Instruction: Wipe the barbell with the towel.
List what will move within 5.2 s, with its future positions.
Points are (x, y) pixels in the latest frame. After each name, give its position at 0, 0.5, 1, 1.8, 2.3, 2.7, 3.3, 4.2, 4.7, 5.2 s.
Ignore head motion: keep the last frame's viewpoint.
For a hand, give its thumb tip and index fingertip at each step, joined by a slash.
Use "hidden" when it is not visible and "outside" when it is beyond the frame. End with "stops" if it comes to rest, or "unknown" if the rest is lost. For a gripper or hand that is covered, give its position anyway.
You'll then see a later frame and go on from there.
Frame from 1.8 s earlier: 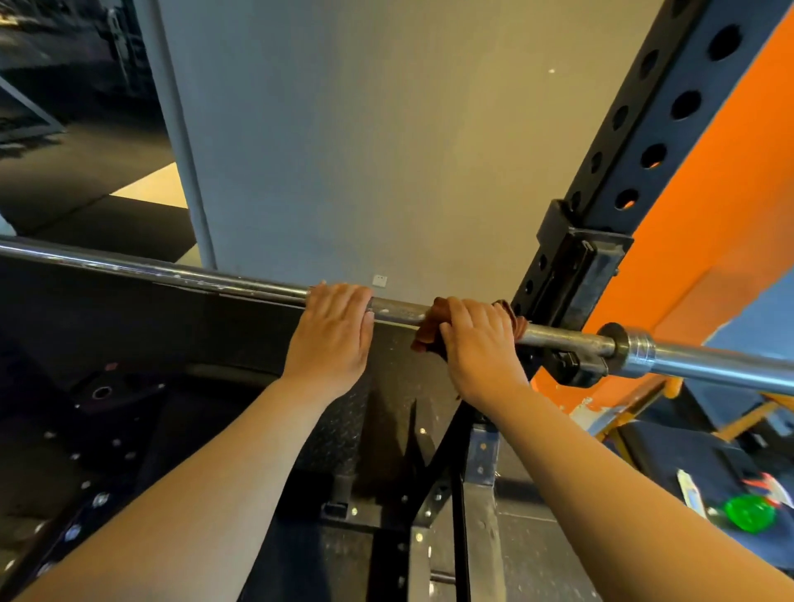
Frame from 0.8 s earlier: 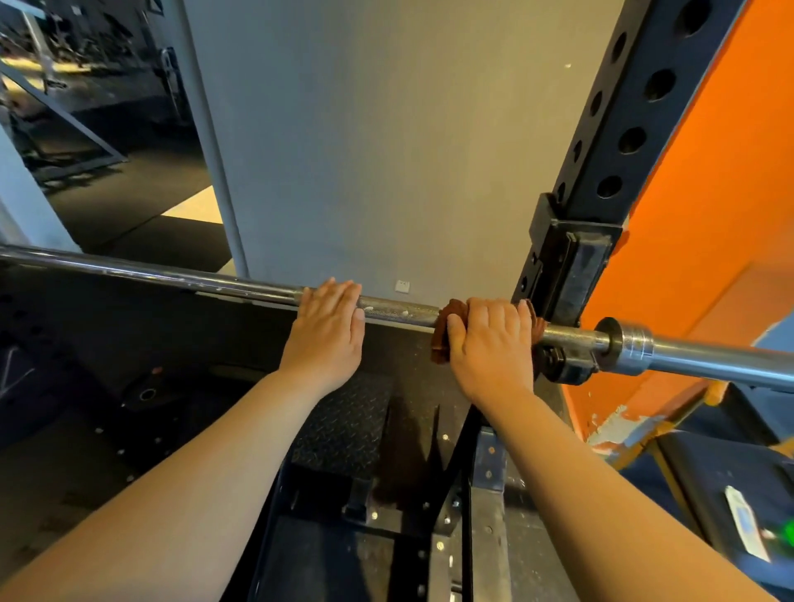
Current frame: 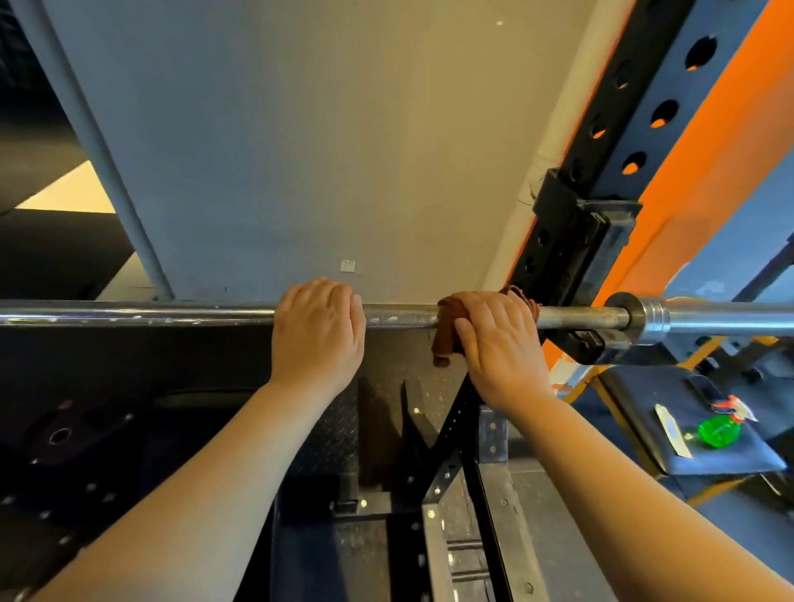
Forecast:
brown towel: (452, 320) (474, 314) (448, 316) (478, 314) (455, 319) (439, 310) (436, 322) (457, 319) (456, 315) (431, 321)
left hand: (352, 299)/(342, 312) (350, 292)/(340, 313) (351, 296)/(342, 308) (350, 294)/(338, 299) (312, 288)/(305, 304) (310, 288)/(303, 315) (311, 285)/(300, 324) (312, 285)/(299, 322) (314, 287)/(301, 325) (316, 289)/(306, 319)
right hand: (464, 317)/(461, 301) (496, 298)/(486, 298) (461, 308)/(460, 298) (501, 293)/(494, 308) (472, 307)/(467, 302) (438, 314)/(446, 297) (451, 321)/(456, 302) (471, 317)/(480, 297) (468, 292)/(473, 307) (445, 308)/(449, 298)

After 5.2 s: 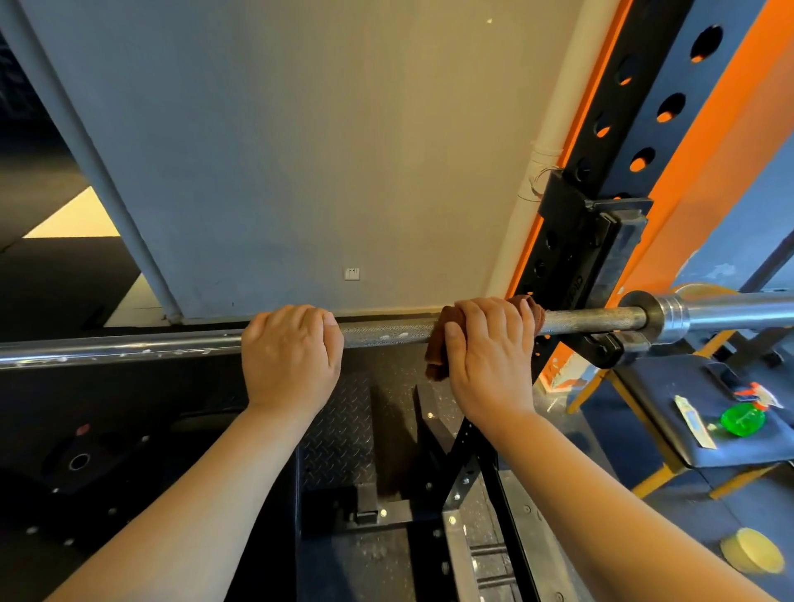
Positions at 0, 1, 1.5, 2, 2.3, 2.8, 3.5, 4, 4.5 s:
brown towel: (443, 335) (480, 331) (467, 330) (448, 338) (439, 340) (402, 338) (361, 340) (374, 332) (402, 333)
left hand: (324, 312)/(316, 342) (320, 310)/(312, 342) (328, 313)/(318, 306) (328, 312)/(320, 309) (327, 314)/(320, 311) (326, 314)/(319, 314) (327, 315)/(319, 313) (328, 316)/(320, 316) (329, 313)/(316, 295)
right hand: (457, 322)/(459, 310) (509, 293)/(507, 320) (485, 322)/(483, 313) (446, 323)/(460, 316) (446, 307)/(450, 322) (408, 325)/(421, 320) (372, 333)/(390, 318) (375, 337)/(394, 319) (412, 334)/(415, 317)

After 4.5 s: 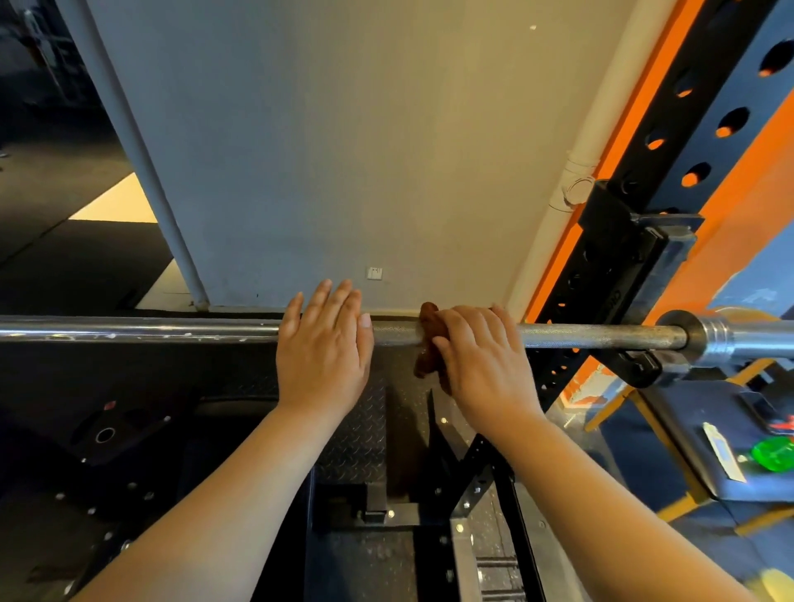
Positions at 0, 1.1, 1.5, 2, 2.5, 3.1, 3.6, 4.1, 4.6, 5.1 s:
brown towel: (432, 335) (534, 339) (540, 337) (534, 341) (504, 339) (451, 337) (457, 336) (461, 343) (459, 337) (426, 339)
right hand: (443, 337)/(445, 320) (552, 307)/(553, 331) (558, 313)/(564, 327) (556, 311)/(556, 333) (519, 307)/(525, 330) (457, 312)/(459, 322) (473, 344)/(467, 320) (480, 324)/(477, 327) (481, 305)/(476, 313) (442, 330)/(445, 322)

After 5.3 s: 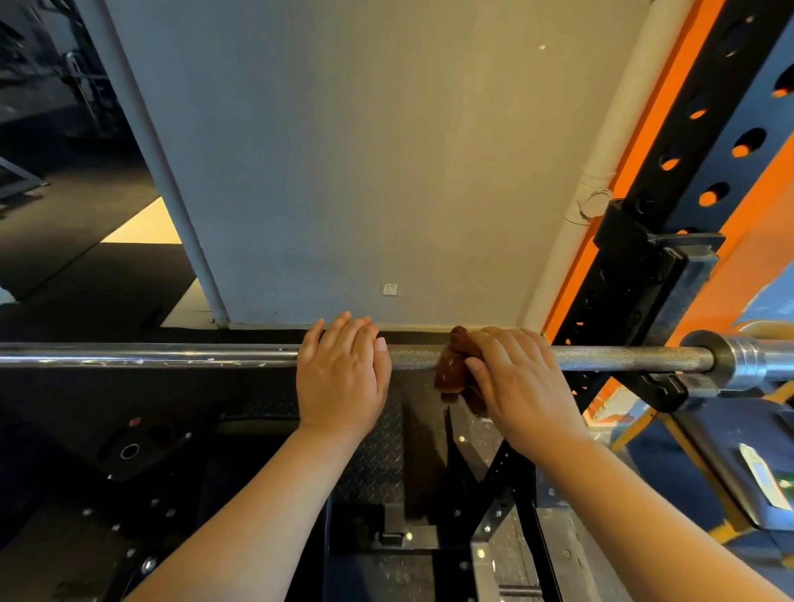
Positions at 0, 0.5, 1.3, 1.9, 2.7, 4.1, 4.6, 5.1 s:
brown towel: (457, 367) (450, 361) (454, 363) (469, 360) (432, 361) (449, 365) (483, 359) (473, 358)
left hand: (376, 334)/(367, 329) (375, 336)/(367, 331) (377, 337)/(371, 334) (374, 332)/(369, 349) (372, 327)/(372, 355) (376, 332)/(369, 359) (378, 333)/(371, 341) (377, 332)/(371, 347)
right hand: (476, 357)/(475, 338) (469, 352)/(467, 344) (469, 357)/(464, 346) (484, 349)/(477, 345) (448, 351)/(444, 340) (468, 357)/(463, 344) (504, 348)/(497, 344) (490, 350)/(484, 345)

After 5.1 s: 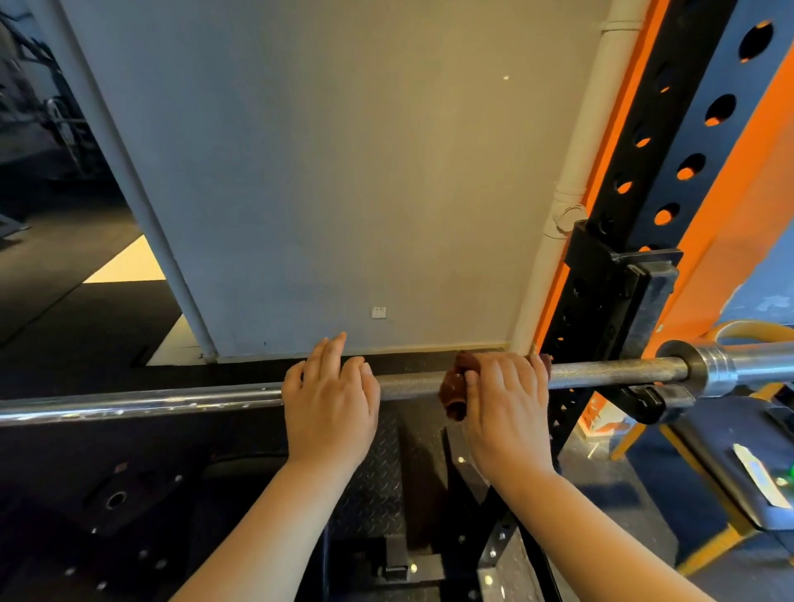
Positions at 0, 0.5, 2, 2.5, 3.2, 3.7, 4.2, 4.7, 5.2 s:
brown towel: (458, 384) (452, 385) (538, 378) (534, 377) (488, 379) (440, 383) (386, 382) (400, 392) (392, 387)
left hand: (362, 365)/(357, 379) (362, 367)/(356, 384) (362, 366)/(356, 372) (361, 365)/(355, 373) (361, 364)/(356, 372) (362, 366)/(358, 373) (360, 376)/(357, 384) (360, 366)/(358, 372) (352, 390)/(350, 387)
right hand: (473, 375)/(468, 370) (467, 381)/(460, 368) (564, 367)/(555, 360) (556, 366)/(549, 363) (508, 367)/(502, 358) (447, 366)/(461, 379) (396, 373)/(408, 383) (418, 382)/(416, 374) (406, 373)/(407, 374)

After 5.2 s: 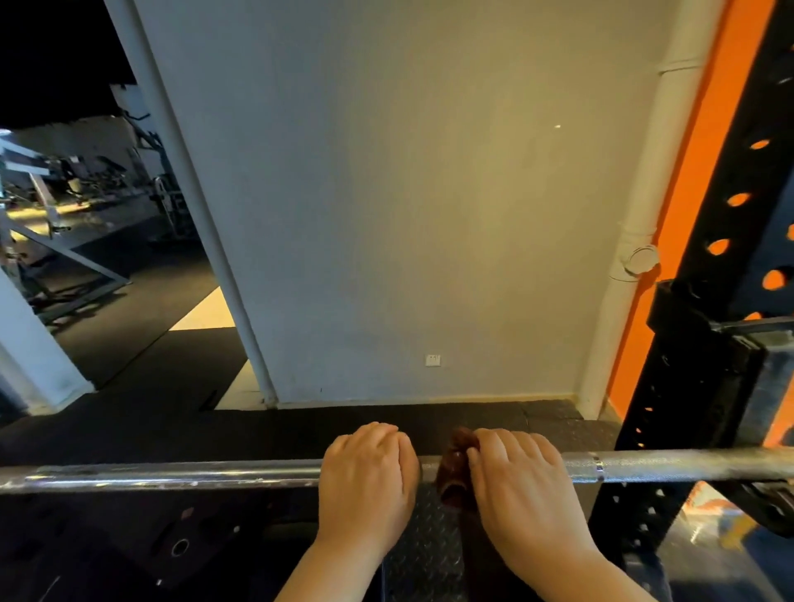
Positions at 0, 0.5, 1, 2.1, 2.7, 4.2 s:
brown towel: (458, 469) (443, 467) (433, 470) (417, 473) (422, 475) (466, 469)
left hand: (415, 468)/(412, 465) (393, 460)/(392, 460) (395, 453)/(393, 449) (361, 451)/(360, 450) (361, 452)/(360, 449) (365, 449)/(360, 456)
right hand: (473, 454)/(474, 454) (444, 468)/(450, 467) (447, 474)/(445, 454) (437, 480)/(436, 454) (438, 463)/(441, 457) (479, 450)/(484, 454)

